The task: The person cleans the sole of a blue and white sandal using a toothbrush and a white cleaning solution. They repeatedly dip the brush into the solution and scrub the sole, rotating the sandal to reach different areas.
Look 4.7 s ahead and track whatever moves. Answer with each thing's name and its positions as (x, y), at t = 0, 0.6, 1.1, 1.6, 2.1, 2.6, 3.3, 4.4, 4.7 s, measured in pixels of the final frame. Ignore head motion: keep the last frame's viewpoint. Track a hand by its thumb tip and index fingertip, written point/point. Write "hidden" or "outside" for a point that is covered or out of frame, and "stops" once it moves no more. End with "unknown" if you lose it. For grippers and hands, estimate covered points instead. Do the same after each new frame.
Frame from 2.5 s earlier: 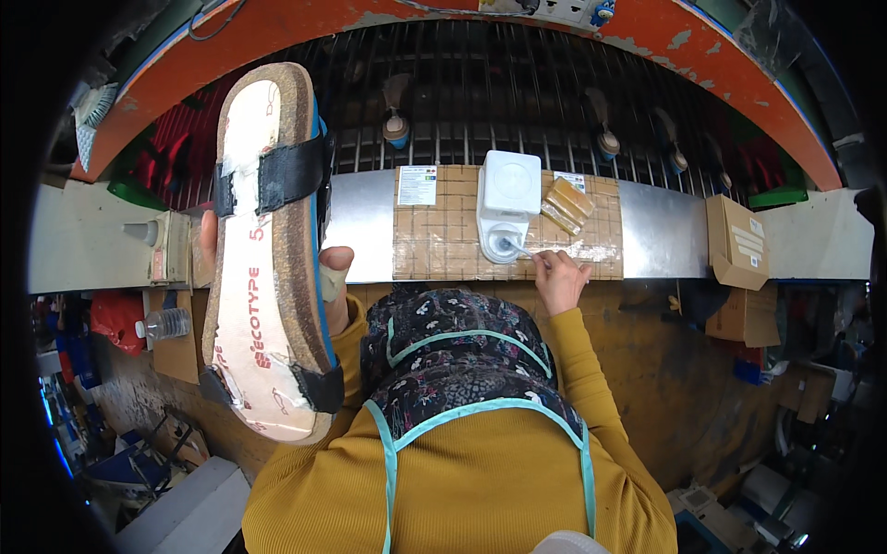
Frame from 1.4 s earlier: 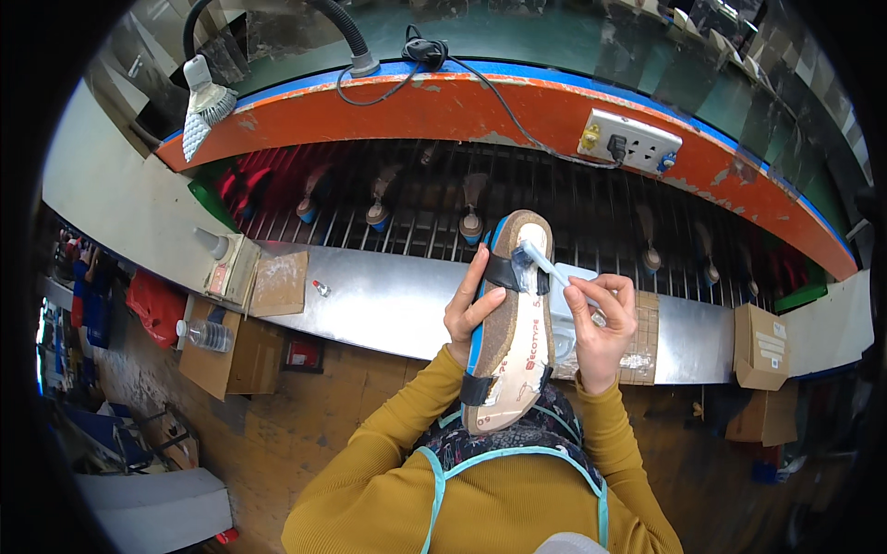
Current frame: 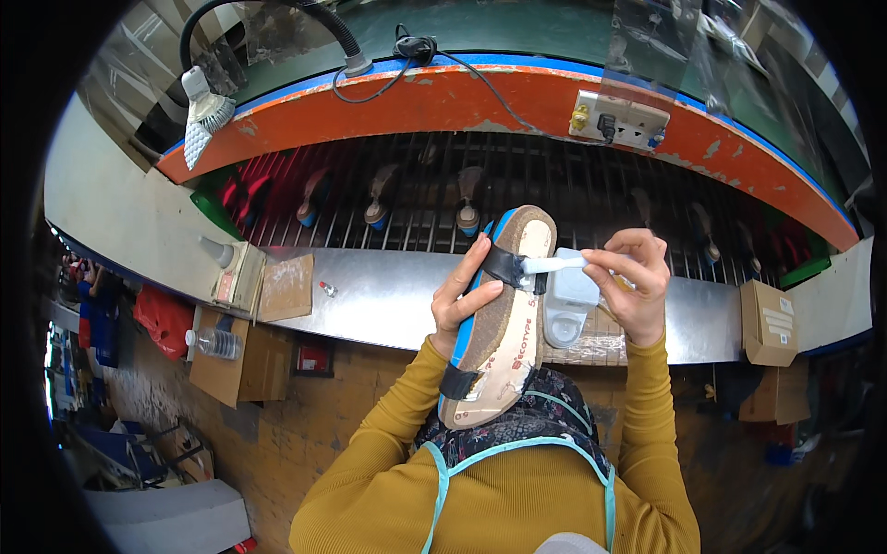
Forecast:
blue and white cork sandal with black straps: (500, 319) (506, 309) (506, 291) (510, 288) (504, 282) (506, 279) (502, 275) (502, 267) (496, 268)
pale blue toothbrush: (568, 263) (569, 275) (569, 295) (565, 265) (556, 287) (566, 280) (553, 309) (569, 291) (558, 309)
left hand: (512, 313)/(499, 283) (520, 300)/(509, 277) (522, 280)/(505, 256) (520, 275)/(509, 256) (514, 270)/(502, 248) (516, 269)/(505, 248) (510, 261)/(500, 237) (506, 251)/(496, 224) (501, 257)/(487, 227)
right hand: (581, 269)/(587, 252) (584, 281)/(588, 262) (582, 301)/(584, 288) (581, 287)/(589, 270) (567, 298)/(572, 281) (575, 294)/(581, 279) (558, 320)/(565, 302) (572, 302)/(580, 286) (566, 317)/(566, 307)

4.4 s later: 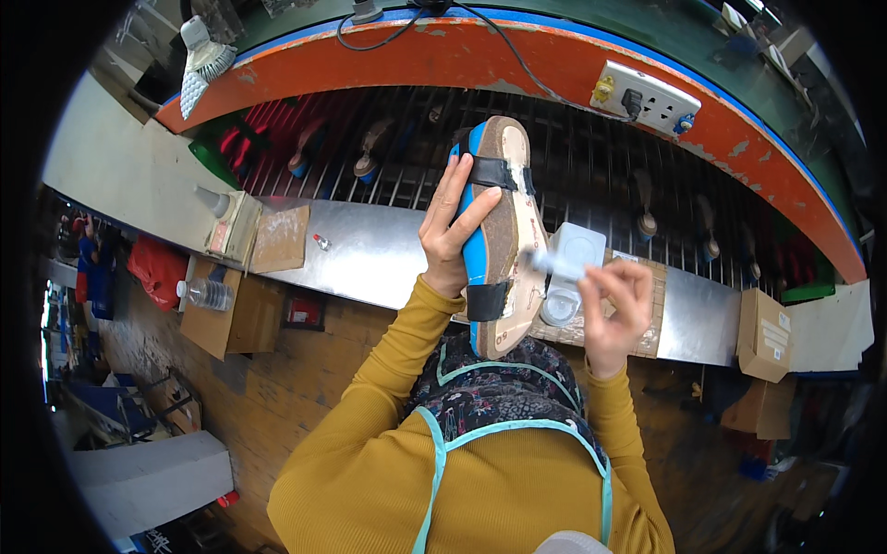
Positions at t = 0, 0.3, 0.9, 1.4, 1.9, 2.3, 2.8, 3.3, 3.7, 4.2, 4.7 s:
blue and white cork sandal with black straps: (502, 237) (496, 237) (491, 241) (483, 236) (483, 233) (491, 225) (493, 225) (486, 232) (479, 243) (486, 255) (482, 241)
pale blue toothbrush: (571, 271) (557, 288) (545, 289) (541, 306) (538, 303) (556, 308) (536, 318) (559, 290) (545, 300) (540, 309) (543, 314)
left hand: (508, 220)/(500, 190) (502, 225)/(491, 193) (496, 230)/(486, 197) (483, 225)/(471, 192) (489, 222)/(467, 187) (491, 214)/(468, 175) (505, 222)/(477, 180) (510, 231)/(491, 189) (512, 245)/(487, 190) (532, 267)/(502, 196) (521, 242)/(489, 184)
right hand: (573, 283)/(583, 268) (565, 298)/(565, 287) (555, 303)/(560, 289) (554, 314)/(557, 300) (555, 314)/(564, 298) (553, 323)/(567, 307) (543, 324)/(558, 306) (554, 311)/(572, 292) (543, 318)/(558, 300) (538, 315)/(553, 301) (545, 323)/(557, 308)

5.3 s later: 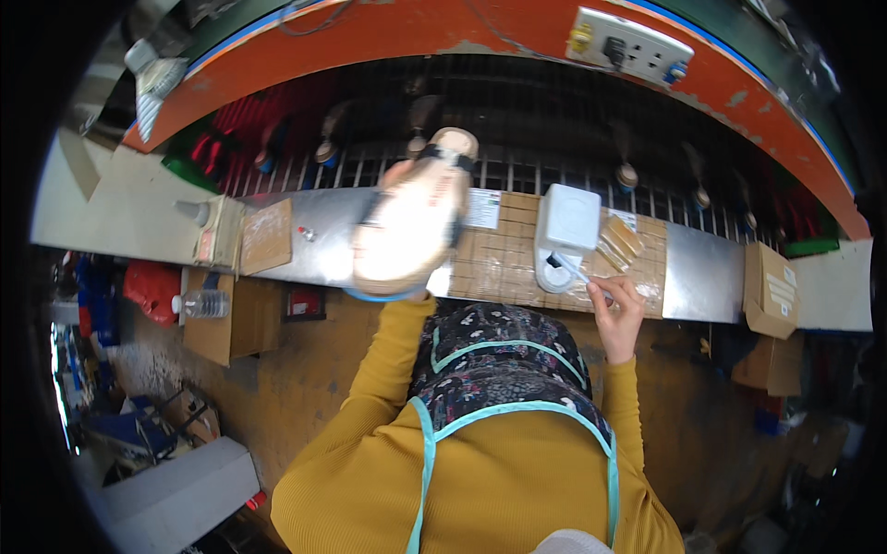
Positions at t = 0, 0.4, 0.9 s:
blue and white cork sandal with black straps: (412, 219) (394, 239) (409, 237)
pale blue toothbrush: (581, 276) (575, 282) (575, 295)
left hand: (443, 213)/(409, 172) (311, 238)/(389, 175) (360, 218)/(424, 193)
right hand: (585, 292)/(588, 284) (585, 290)/(586, 289) (581, 301)/(579, 302)

